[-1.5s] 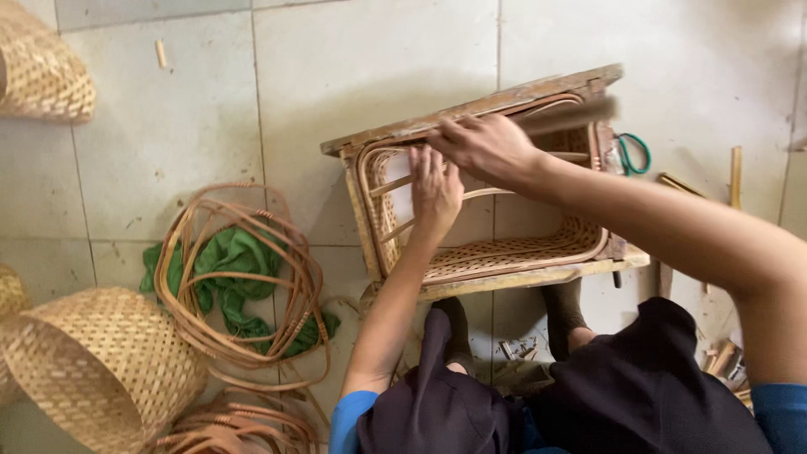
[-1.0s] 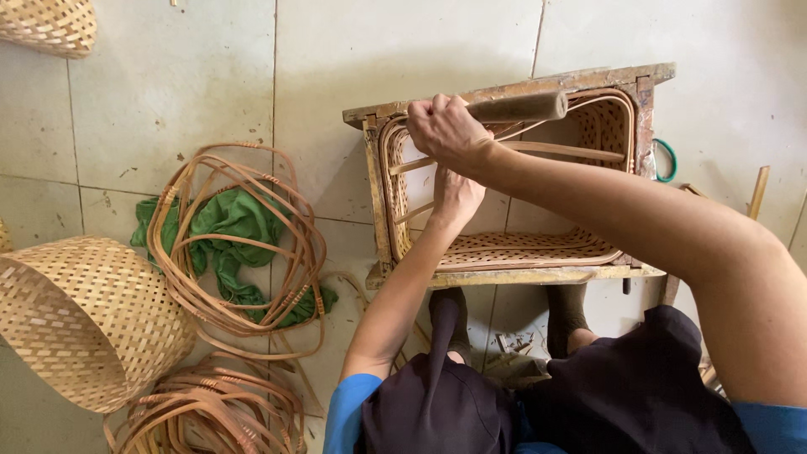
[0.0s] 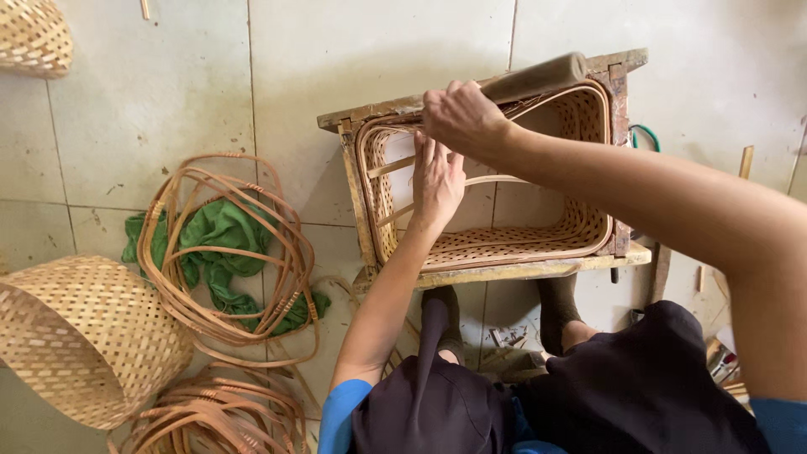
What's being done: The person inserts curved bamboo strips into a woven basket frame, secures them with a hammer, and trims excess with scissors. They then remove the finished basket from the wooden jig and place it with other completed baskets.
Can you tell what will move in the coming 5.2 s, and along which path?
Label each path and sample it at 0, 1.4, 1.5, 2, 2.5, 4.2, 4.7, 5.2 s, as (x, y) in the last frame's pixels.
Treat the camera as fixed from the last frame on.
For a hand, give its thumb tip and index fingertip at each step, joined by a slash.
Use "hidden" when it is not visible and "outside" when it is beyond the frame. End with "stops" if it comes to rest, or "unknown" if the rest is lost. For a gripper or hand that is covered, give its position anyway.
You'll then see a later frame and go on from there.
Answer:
wooden-handled knife: (492, 92) (579, 74) (584, 74) (605, 73) (670, 57) (791, 127) (668, 264) (645, 274)
left hand: (460, 161)/(462, 120) (446, 168)/(459, 131) (443, 169)/(458, 133) (445, 172)/(459, 137) (445, 171)/(459, 139) (437, 143)/(444, 127) (445, 173)/(455, 152) (508, 298)/(509, 267)
right hand: (449, 116)/(447, 99) (510, 92)/(520, 86) (518, 90)/(534, 89) (537, 96)/(545, 84) (600, 87)/(591, 74) outside/(773, 61) (621, 231)/(634, 223) (675, 197)/(679, 199)

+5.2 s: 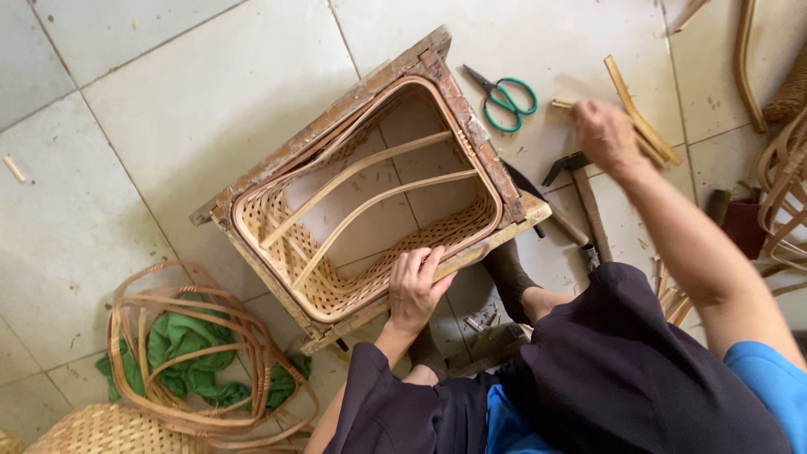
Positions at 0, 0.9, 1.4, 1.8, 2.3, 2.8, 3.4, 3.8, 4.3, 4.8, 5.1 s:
curved bamboo strip: (612, 129) (446, 155) (447, 71) (465, 95) (495, 132) (435, 168) (434, 172) (433, 169) (429, 174) (416, 162) (416, 162)
curved bamboo strip: hidden (602, 118) (602, 118) (602, 118) (602, 118) (602, 118) (602, 118) (602, 118) (602, 118) (602, 118) (628, 120)
left hand: (452, 276)/(438, 248) (457, 272)/(439, 258) (439, 241)/(433, 237) (347, 166)/(323, 154) (432, 235)/(413, 238) (455, 280)/(438, 258) (439, 265)/(437, 257) (346, 129)/(345, 114) (344, 123)/(342, 120) (369, 201)/(358, 183) (431, 283)/(414, 264)
right hand: (573, 110)/(577, 111) (399, 100)/(402, 101) (381, 102)/(354, 95) unknown

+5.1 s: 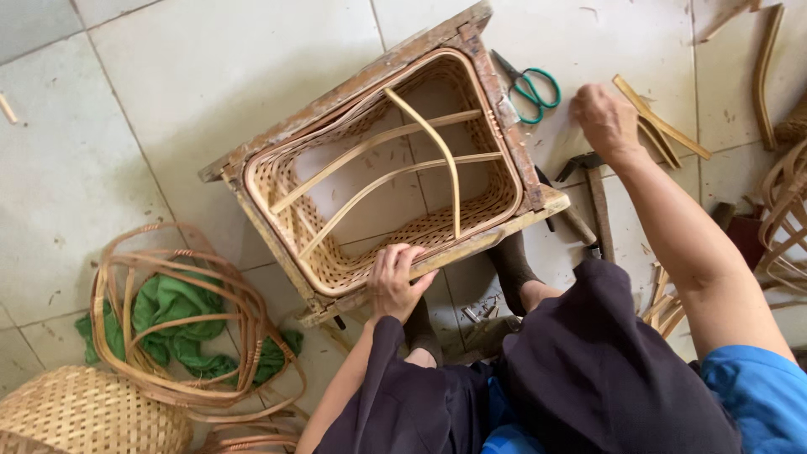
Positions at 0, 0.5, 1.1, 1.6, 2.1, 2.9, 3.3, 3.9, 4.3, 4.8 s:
curved bamboo strip: (646, 130) (558, 147) (416, 175) (419, 174) (417, 177) (409, 163) stops
curved bamboo strip: hidden hidden (642, 120) (642, 120) (642, 120) (636, 101) (520, 113) (392, 190) (399, 188) (383, 178)
left hand: (434, 275)/(418, 253) (427, 275)/(418, 253) (440, 276)/(420, 256) (353, 115)/(346, 106) (345, 111)/(341, 106) (341, 114)/(331, 108) (341, 112)/(334, 107) (339, 111)/(333, 105) (341, 112)/(332, 109) (318, 131)/(318, 126)
right hand: (575, 104)/(580, 99) (576, 7)/(571, 12) (386, 106)/(387, 105) (387, 121)/(390, 118) (384, 128)/(378, 107) (599, 80)/(609, 72) (514, 10)/(501, 6) (361, 122)/(363, 116) (373, 136)/(371, 123) (443, 98)/(430, 69)

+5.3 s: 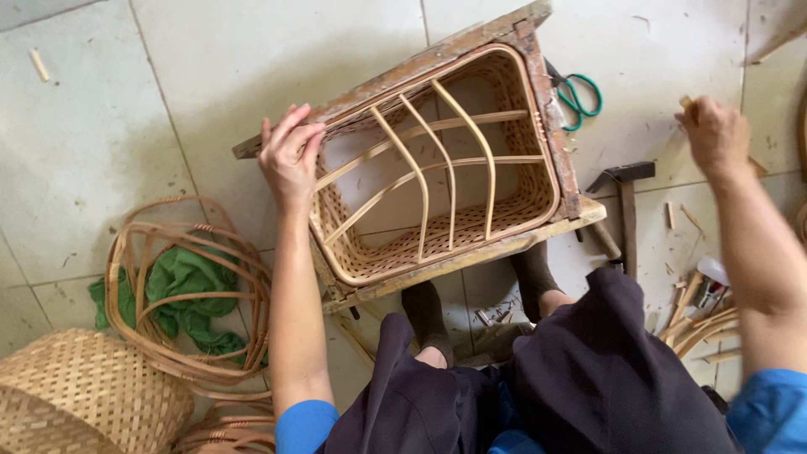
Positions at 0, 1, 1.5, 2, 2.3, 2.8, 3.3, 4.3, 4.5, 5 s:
hammer: (627, 204) (627, 204) (627, 204) (626, 226) (648, 204) (381, 119) (452, 100) (599, 225) (575, 248) (496, 257)
curved bamboo strip: (721, 136) (387, 190) (388, 193) (374, 190) stops
left hand: (321, 131)/(320, 128) (336, 122)/(330, 120) (332, 127)/(330, 124) (317, 141)/(334, 123) (318, 131)/(324, 120) (321, 122)/(330, 116) (325, 121)/(333, 114) (339, 265)/(314, 243) (346, 262)/(333, 251) (349, 254)/(339, 246)
right hand: (670, 105)/(691, 107) (369, 140)/(367, 136) (368, 157)/(366, 131) (615, 208)/(632, 195) (626, 193)/(640, 179) (422, 133)/(398, 90) (469, 120)/(450, 79) (602, 244)/(595, 208) (583, 274)/(572, 238) (526, 283)/(503, 236)

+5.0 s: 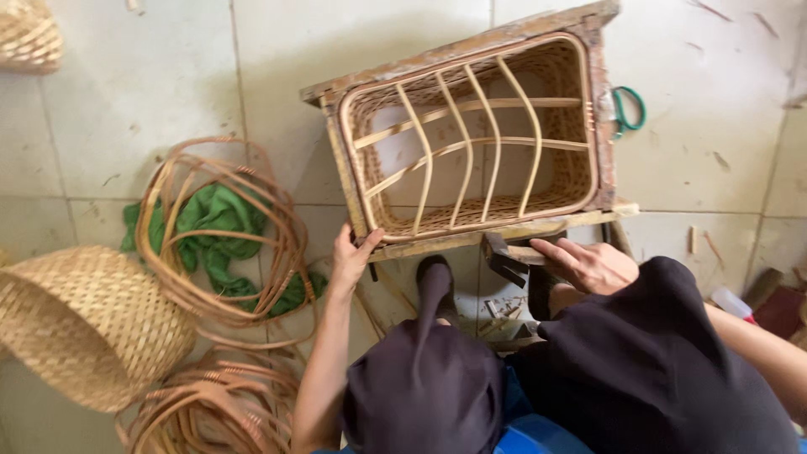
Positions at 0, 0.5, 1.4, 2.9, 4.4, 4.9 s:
hammer: (530, 256) (691, 176) (655, 246) (736, 318) stops
green-handled scissors: (625, 110) (625, 110) (625, 110) (597, 220) (729, 255) (729, 255)
woven basket in wooden jig: (469, 139) (465, 142) outside outside stops
left hand: (381, 230)/(370, 222) (548, 217)/(587, 206) (389, 57)/(425, 37) (497, 114)/(512, 99) (535, 51)/(535, 11) (508, 82)/(505, 48)
right hand: (556, 288)/(540, 236) (662, 210)/(669, 192) (632, 256)/(631, 251) (544, 258)/(551, 226) unknown

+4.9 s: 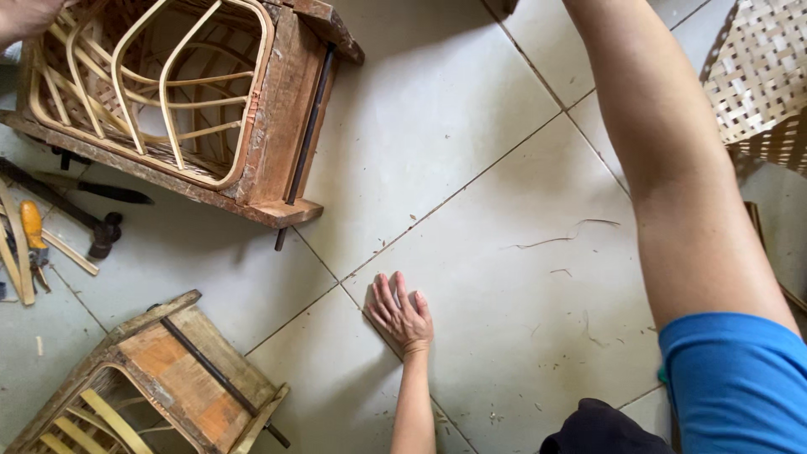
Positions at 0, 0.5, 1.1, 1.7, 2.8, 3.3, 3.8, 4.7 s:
woven basket in pale wooden jig: (504, 6) (511, 44) (587, 167) (551, 191) (460, 293) (490, 337) (493, 370) (484, 367)
long dark bent bamboo strip: (791, 276) (791, 276) (791, 276) outside outside stops
left hand: (418, 291)/(396, 272) (414, 277)/(391, 256) (550, 322)/(541, 297) (518, 354)/(542, 304) (490, 378)/(491, 362) (519, 416)/(519, 393) outside/(539, 426) (460, 422)/(422, 413)

